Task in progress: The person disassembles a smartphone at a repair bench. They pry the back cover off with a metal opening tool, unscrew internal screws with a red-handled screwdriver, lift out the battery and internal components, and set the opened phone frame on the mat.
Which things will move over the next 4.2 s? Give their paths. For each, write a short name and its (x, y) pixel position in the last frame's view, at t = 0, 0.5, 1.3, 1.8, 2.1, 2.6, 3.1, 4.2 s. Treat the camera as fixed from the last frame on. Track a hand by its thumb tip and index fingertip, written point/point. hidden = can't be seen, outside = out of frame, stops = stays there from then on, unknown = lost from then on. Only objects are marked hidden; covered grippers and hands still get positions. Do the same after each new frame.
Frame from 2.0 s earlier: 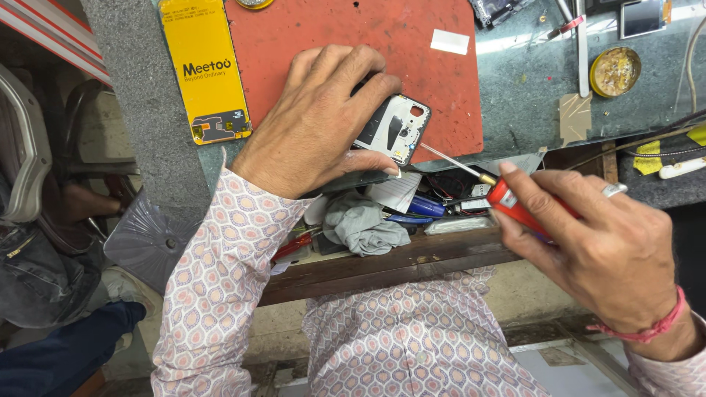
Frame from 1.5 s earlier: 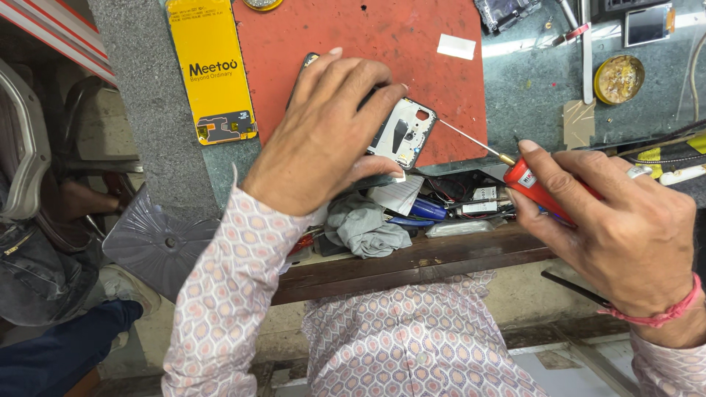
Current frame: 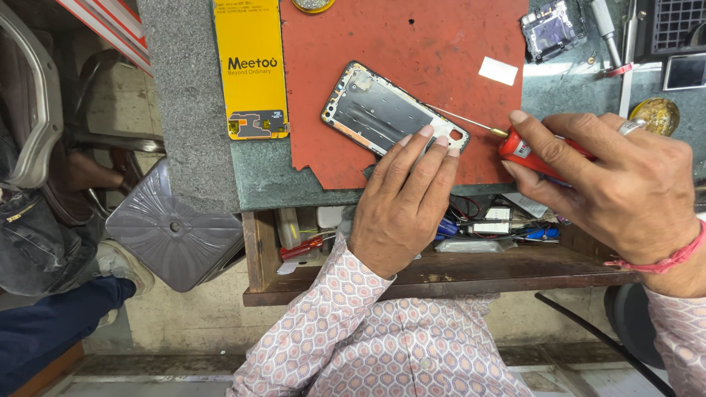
red-handled electric screwdriver tool: (532, 152) (507, 141) (461, 108) (456, 139) (455, 163) (436, 225) (410, 275) (433, 176)
left hand: (439, 182)/(452, 149) (435, 183)/(445, 148) (425, 177)/(433, 139) (377, 159)/(367, 138) (365, 157)/(355, 132) (338, 173)/(344, 166) (183, 198)/(180, 208) (320, 176)/(284, 140)
right hand: (514, 168)/(517, 116) (491, 152)/(489, 98) (451, 121)/(444, 64) (435, 147)/(444, 88) (436, 171)/(446, 119) (419, 227)/(428, 183) (398, 279)/(404, 240) (424, 183)/(422, 132)

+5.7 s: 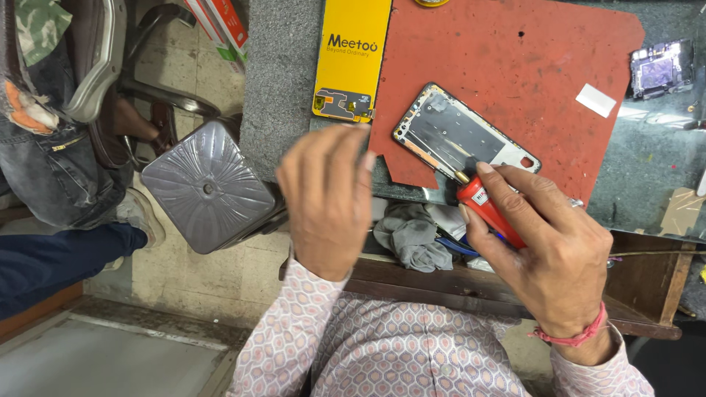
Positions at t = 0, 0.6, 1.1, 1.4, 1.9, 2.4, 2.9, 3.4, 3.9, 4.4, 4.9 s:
red-handled electric screwdriver tool: (485, 210) (478, 211) (612, 155) (700, 186) (648, 244) (624, 265) (615, 264) outside outside hidden hidden
left hand: (368, 155)/(355, 125) (397, 174)/(395, 154) (408, 175)/(408, 166) (450, 187)/(447, 179) (645, 238)/(662, 216) (626, 248)/(632, 240) (540, 206)/(538, 197) (259, 157)/(208, 141) (318, 154)/(287, 137) (332, 163)/(310, 148) (439, 185)/(435, 167)
right hand: (469, 211)/(482, 165) (465, 215)/(476, 170) (589, 151)/(636, 110) outside outside/(630, 191) (694, 244)/(604, 226) (678, 248)/(607, 215) outside outside outside unknown

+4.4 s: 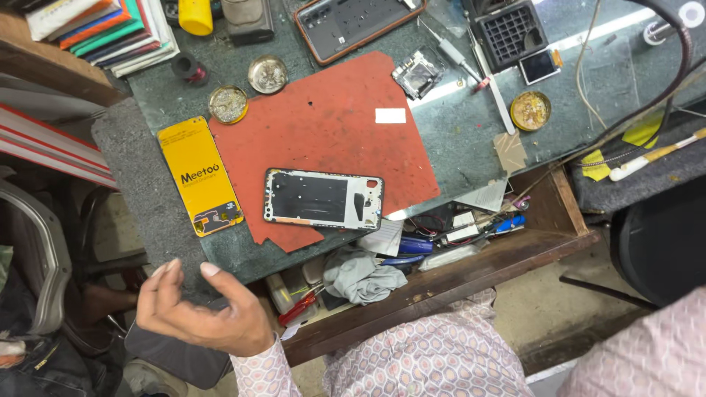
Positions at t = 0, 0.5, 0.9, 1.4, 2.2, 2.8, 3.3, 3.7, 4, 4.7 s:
opened smartphone frame: (323, 200) (323, 200) (323, 200) (323, 200) (323, 200) (323, 200) (346, 191) (339, 170) (341, 168) (334, 164)
slim metal tweezers: (491, 79) (491, 79) (468, 104) (492, 96) (337, 218) (343, 273) (390, 184) (386, 115) (360, 131) (297, 106)
left hand: (206, 267)/(179, 268) (294, 238)/(273, 231) (302, 265)/(286, 268) (303, 269)/(291, 266) (301, 270)/(293, 250) (313, 273)/(287, 251) (348, 241)/(343, 168) (361, 189)/(331, 125) (360, 167)/(310, 125) (349, 160)/(296, 122)

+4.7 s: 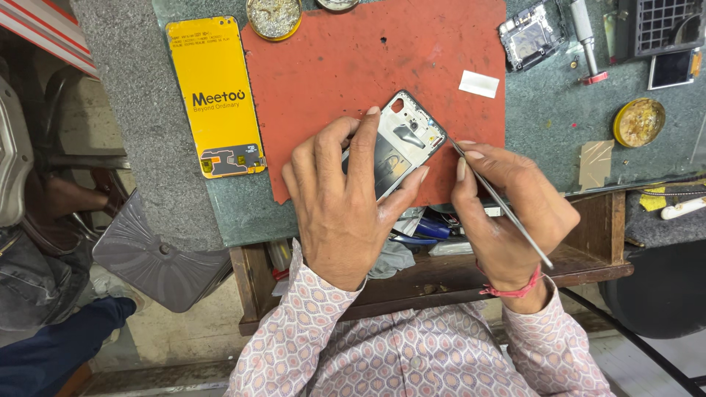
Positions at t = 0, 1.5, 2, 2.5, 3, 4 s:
opened smartphone frame: (383, 154) (382, 171) (379, 174) (379, 168) (380, 170) (381, 193)
slim metal tweezers: (502, 203) (479, 216) (462, 184) (463, 164) (468, 164) (526, 169)
left hand: (419, 172)/(371, 111) (411, 195)/(363, 139) (408, 198)/(356, 142) (412, 192)/(362, 133) (414, 191)/(363, 131) (260, 194)/(271, 182)
right hand: (465, 160)/(476, 157) (440, 171)/(443, 166) (421, 153)/(425, 149) (415, 140)/(417, 128) (416, 136)/(420, 128) (467, 154)/(471, 145)

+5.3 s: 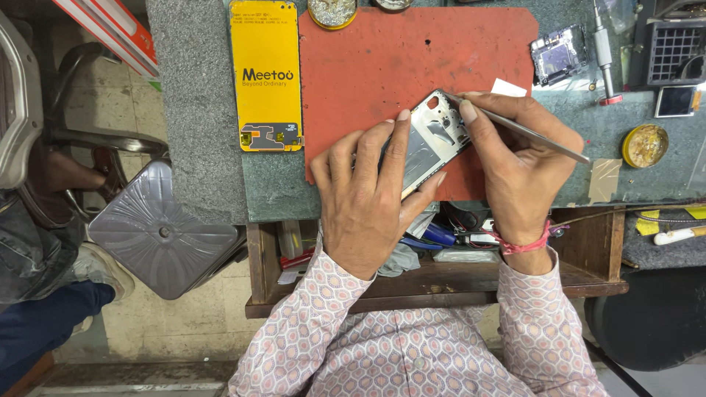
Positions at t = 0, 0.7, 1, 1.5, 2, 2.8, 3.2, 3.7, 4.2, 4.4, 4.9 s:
slim metal tweezers: (518, 129) (502, 153) (505, 134) (531, 183) (488, 197) (411, 212) (409, 210) (435, 187) (505, 132) (508, 129) (518, 173)
left hand: (437, 178)/(402, 113) (438, 178)/(403, 115) (437, 175)/(401, 111) (431, 191)/(414, 140) (300, 220)/(309, 184) (383, 224)/(326, 173) (382, 224)/(327, 174) (384, 219)/(329, 170) (382, 217)/(328, 170) (382, 218)/(327, 169) (373, 216)/(330, 178)
right hand: (467, 111)/(472, 97) (467, 118)/(474, 119) (461, 111)/(465, 105) (469, 167)/(474, 166) (437, 185)/(442, 177) (367, 197)/(369, 186) (366, 199)/(365, 185) (388, 172)/(396, 165) (450, 105)/(459, 102) (459, 105)/(468, 100) (458, 148)/(472, 147)

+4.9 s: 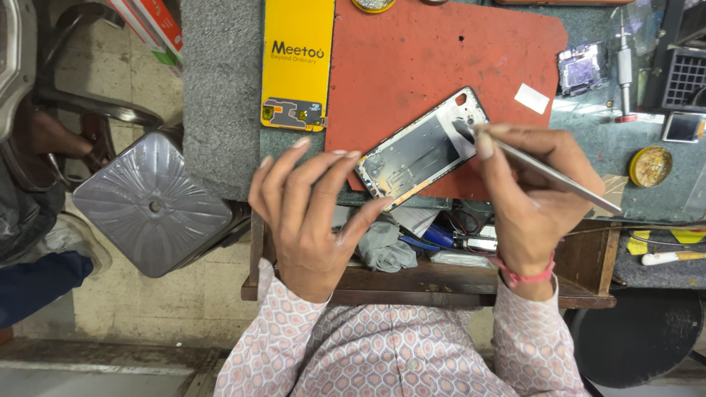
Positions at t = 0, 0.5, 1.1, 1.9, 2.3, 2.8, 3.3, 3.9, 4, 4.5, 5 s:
slim metal tweezers: (543, 169) (487, 208) (441, 216) (444, 216) (441, 215) (435, 215) (430, 211) (425, 210) (421, 208) (439, 195) (437, 192)
left hand: (391, 201)/(353, 157) (360, 211)/(368, 196) (391, 215)/(350, 155) stops
right hand: (486, 139)/(499, 140) (431, 212)/(437, 202) (397, 202)/(396, 187) (402, 204)/(400, 191) (397, 201)/(396, 189) (394, 199)/(391, 186) (390, 189)/(388, 176) (387, 182)/(393, 176) (382, 186)/(388, 178) (396, 173)/(404, 167) (387, 176)/(396, 169)

